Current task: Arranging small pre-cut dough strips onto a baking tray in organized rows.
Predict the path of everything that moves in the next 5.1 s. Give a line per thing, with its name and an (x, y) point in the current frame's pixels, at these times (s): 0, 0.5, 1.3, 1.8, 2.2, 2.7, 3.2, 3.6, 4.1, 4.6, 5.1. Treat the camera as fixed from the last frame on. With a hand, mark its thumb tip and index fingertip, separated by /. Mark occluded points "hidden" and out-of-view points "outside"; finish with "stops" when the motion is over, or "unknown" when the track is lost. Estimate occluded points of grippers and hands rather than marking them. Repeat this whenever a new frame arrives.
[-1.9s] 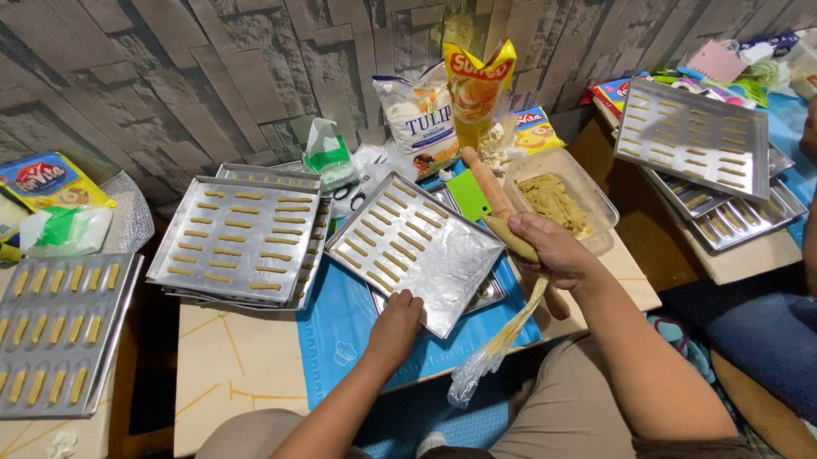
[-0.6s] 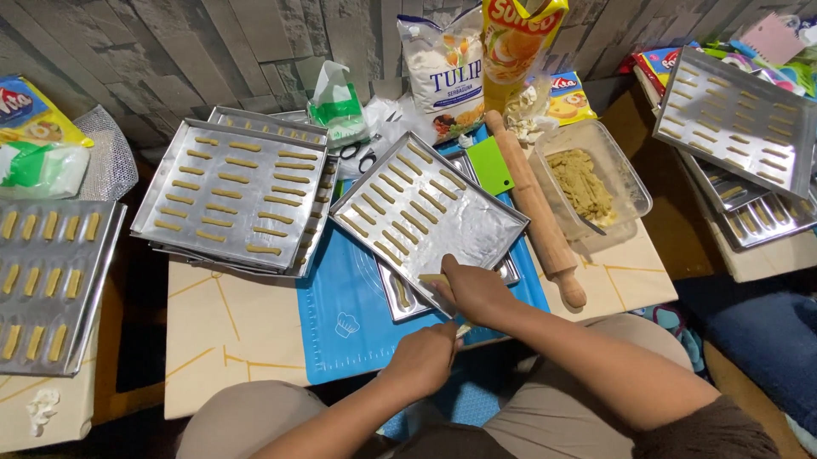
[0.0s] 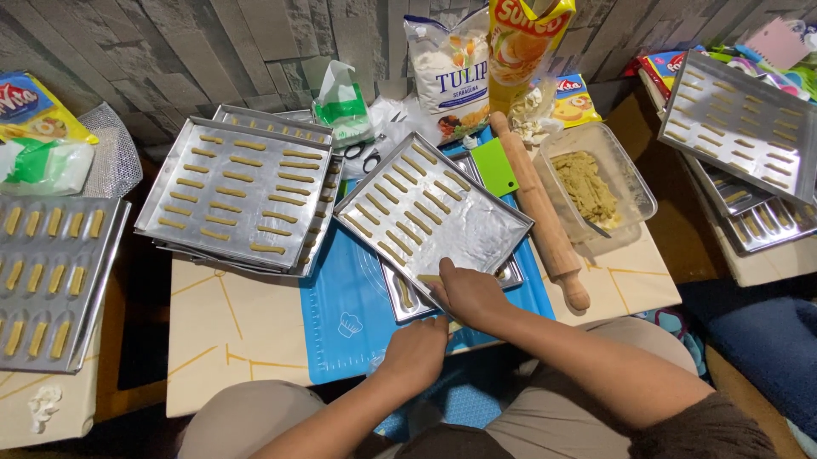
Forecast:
plastic piping bag of dough: (453, 295) (454, 296) (458, 300) (462, 304) (468, 307) (473, 310) (474, 310) (478, 296) (464, 281) stops
left hand: (445, 339)/(442, 335) (444, 341)/(444, 335) (445, 348)/(447, 339) (438, 354)/(449, 344) (438, 357)/(450, 346) (443, 358)/(453, 346) (448, 351)/(455, 346) (459, 347)/(467, 334) (458, 328)/(447, 335) stops
right hand: (430, 288)/(446, 278) (432, 289)/(449, 279) (441, 298)/(457, 289) (444, 301)/(462, 294) (452, 304)/(468, 297) (458, 309)/(474, 301) (458, 308)/(473, 297) (463, 291)/(480, 288) (444, 269)/(461, 265) (438, 272)/(454, 266) (442, 277)/(460, 273)

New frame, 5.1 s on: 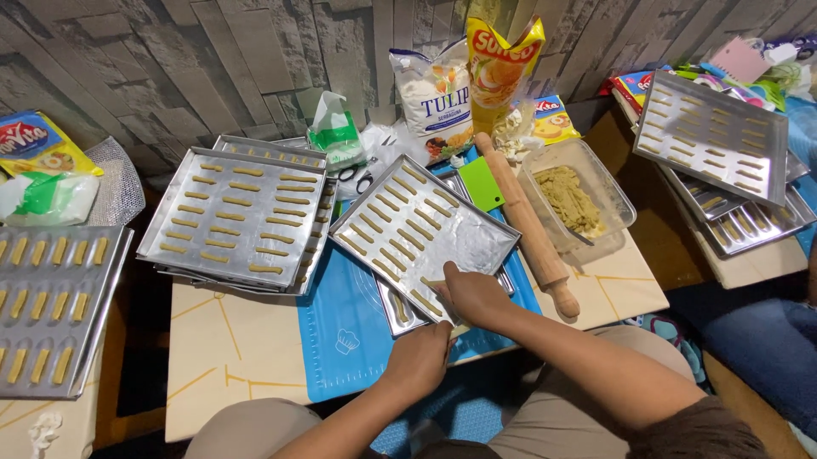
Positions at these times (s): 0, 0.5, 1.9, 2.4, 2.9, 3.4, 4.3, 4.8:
plastic piping bag of dough: (456, 296) (462, 299) (477, 310) (479, 311) (482, 301) (468, 275) (462, 281) (466, 284)
left hand: (453, 342)/(445, 342) (455, 345)/(449, 346) (467, 352)/(459, 353) (467, 355)/(465, 349) (470, 348)/(465, 348) (461, 330)/(453, 333) stops
right hand: (435, 291)/(453, 286) (443, 293)/(459, 288) (462, 305)/(476, 298) (462, 307)/(476, 301) (471, 295)/(483, 289) (449, 269)/(467, 267) (441, 271)/(458, 269) (447, 277)/(464, 274)

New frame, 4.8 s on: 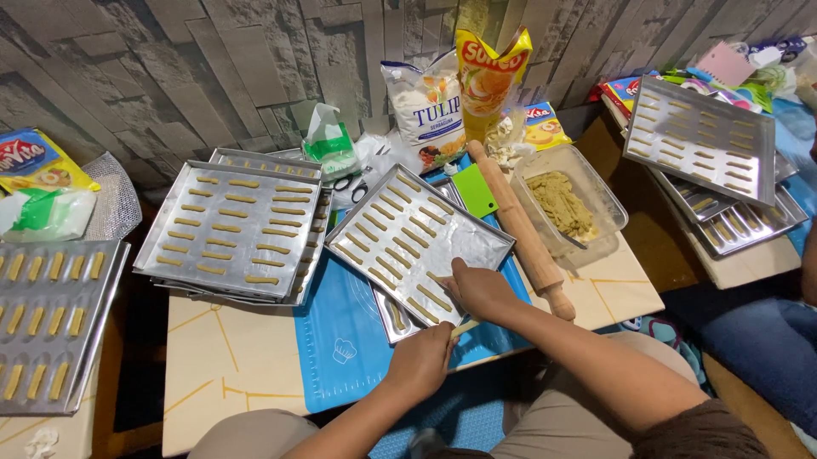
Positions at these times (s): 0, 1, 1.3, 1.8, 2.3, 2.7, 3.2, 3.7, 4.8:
plastic piping bag of dough: (462, 291) (475, 299) (479, 302) (483, 305) (484, 302) (474, 273) (463, 274) (467, 277) (483, 287)
left hand: (457, 340)/(447, 344) (465, 346)/(460, 340) (469, 347)/(464, 345) (472, 349)/(467, 346) (471, 347)/(467, 343) (462, 328)/(460, 323) (455, 324)/(447, 326) (458, 325)/(450, 326) (466, 332)/(460, 333)
right hand: (443, 284)/(460, 281) (459, 291)/(475, 290) (465, 294)/(478, 291) (468, 296)/(482, 294) (470, 294)/(482, 286) (456, 263)/(474, 263) (442, 264)/(458, 261) (449, 267)/(462, 266) (469, 277)/(479, 275)

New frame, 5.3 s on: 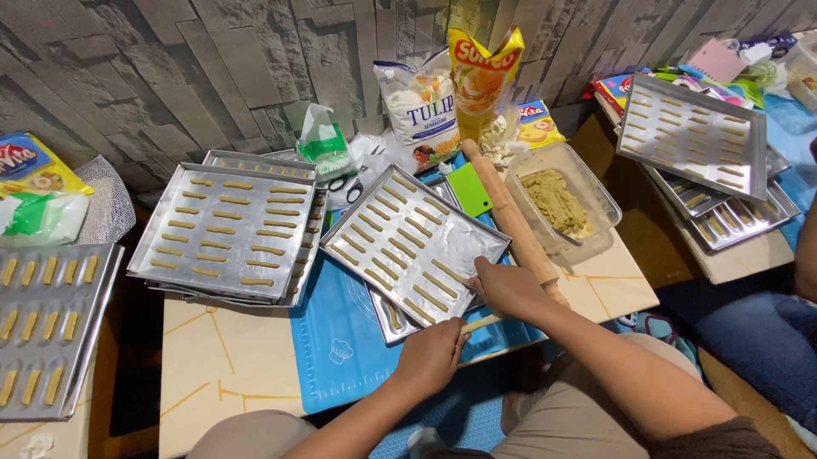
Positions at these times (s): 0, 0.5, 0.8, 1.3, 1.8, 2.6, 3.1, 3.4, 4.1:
plastic piping bag of dough: (488, 289) (488, 289) (491, 267) (469, 262) (468, 263) (481, 272) (492, 276) (494, 279) (498, 271)
left hand: (467, 336)/(463, 331) (467, 334)/(464, 333) (466, 328)/(461, 331) (452, 318)/(450, 314) (453, 319)/(449, 316) (461, 323)/(456, 320) (465, 328)/(459, 329) (468, 330)/(461, 329) (469, 327)/(464, 325)
right hand: (473, 281)/(483, 276) (472, 280)/(481, 272) (475, 255)/(489, 255) (449, 251)/(462, 249) (449, 254)/(461, 252) (465, 260)/(476, 259) (476, 265)/(487, 264) (479, 267)/(489, 267) (484, 255)/(495, 257)

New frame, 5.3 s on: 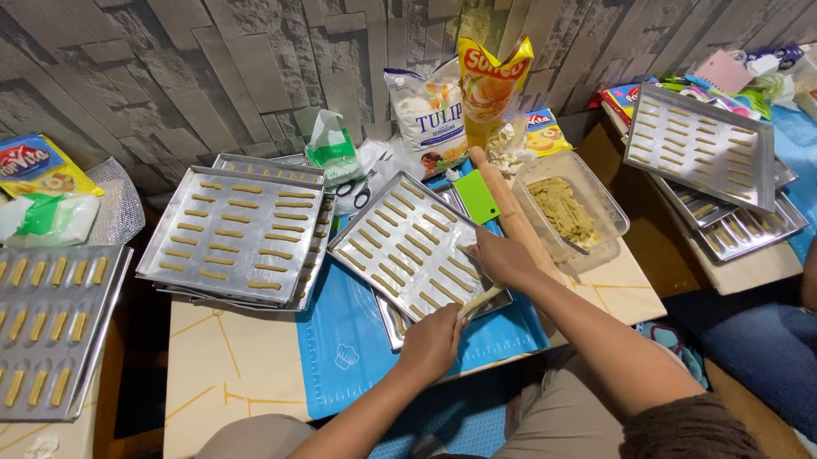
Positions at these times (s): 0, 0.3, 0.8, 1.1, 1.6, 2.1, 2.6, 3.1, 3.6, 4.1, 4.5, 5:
plastic piping bag of dough: (488, 261) (491, 264) (500, 269) (505, 271) (509, 272) (510, 271) (507, 253) (497, 252) (501, 254) (510, 260) (516, 263) (521, 264)
left hand: (466, 321)/(462, 314) (468, 322)/(464, 318) (472, 327)/(470, 320) (475, 331)/(472, 328) (482, 335)/(477, 331) (484, 336)/(478, 331) (475, 323)/(474, 311) (469, 317)/(470, 308) (474, 321)/(473, 309) (478, 325)/(478, 313) (482, 328)/(480, 315) (486, 332)/(486, 316)
right hand: (467, 249)/(477, 249) (473, 251)/(479, 247) (483, 254)/(492, 255) (489, 257)/(499, 255) (493, 259)/(503, 260) (495, 260)/(503, 261) (486, 233)/(494, 234) (474, 237)/(484, 237) (480, 238)/(488, 240) (489, 242)/(497, 230) (497, 242)/(500, 220) (503, 246)/(507, 235)

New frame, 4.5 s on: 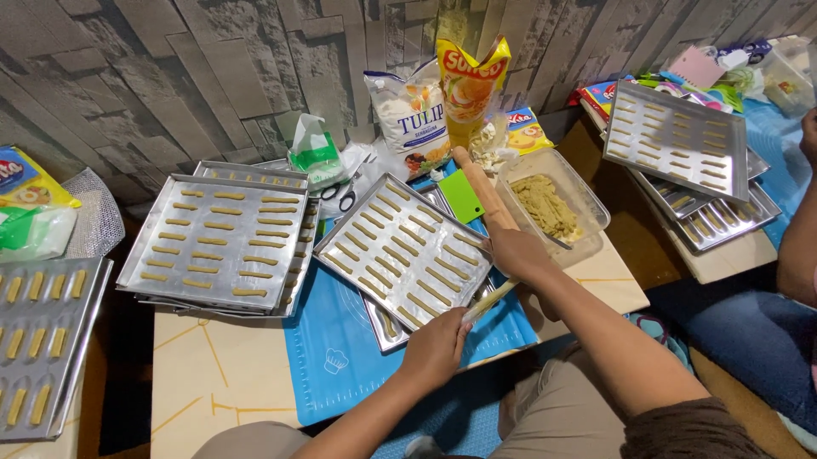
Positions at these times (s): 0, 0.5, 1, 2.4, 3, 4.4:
plastic piping bag of dough: (502, 260) (507, 261) (500, 256) (574, 225) (565, 231) (565, 231)
metal baking tray with dough strips: (407, 256) (407, 256) (407, 256) (412, 260) (405, 261) (412, 279)
left hand: (470, 326)/(468, 313) (475, 330)/(474, 314) (474, 329)/(473, 314) (413, 302)/(416, 290) (351, 283)/(338, 281) (342, 276)/(337, 270)
right hand: (482, 241)/(485, 219) (489, 244)/(493, 233) (489, 244)/(485, 220) (554, 196)/(558, 183) (472, 232)/(469, 230) (473, 267)/(469, 258)

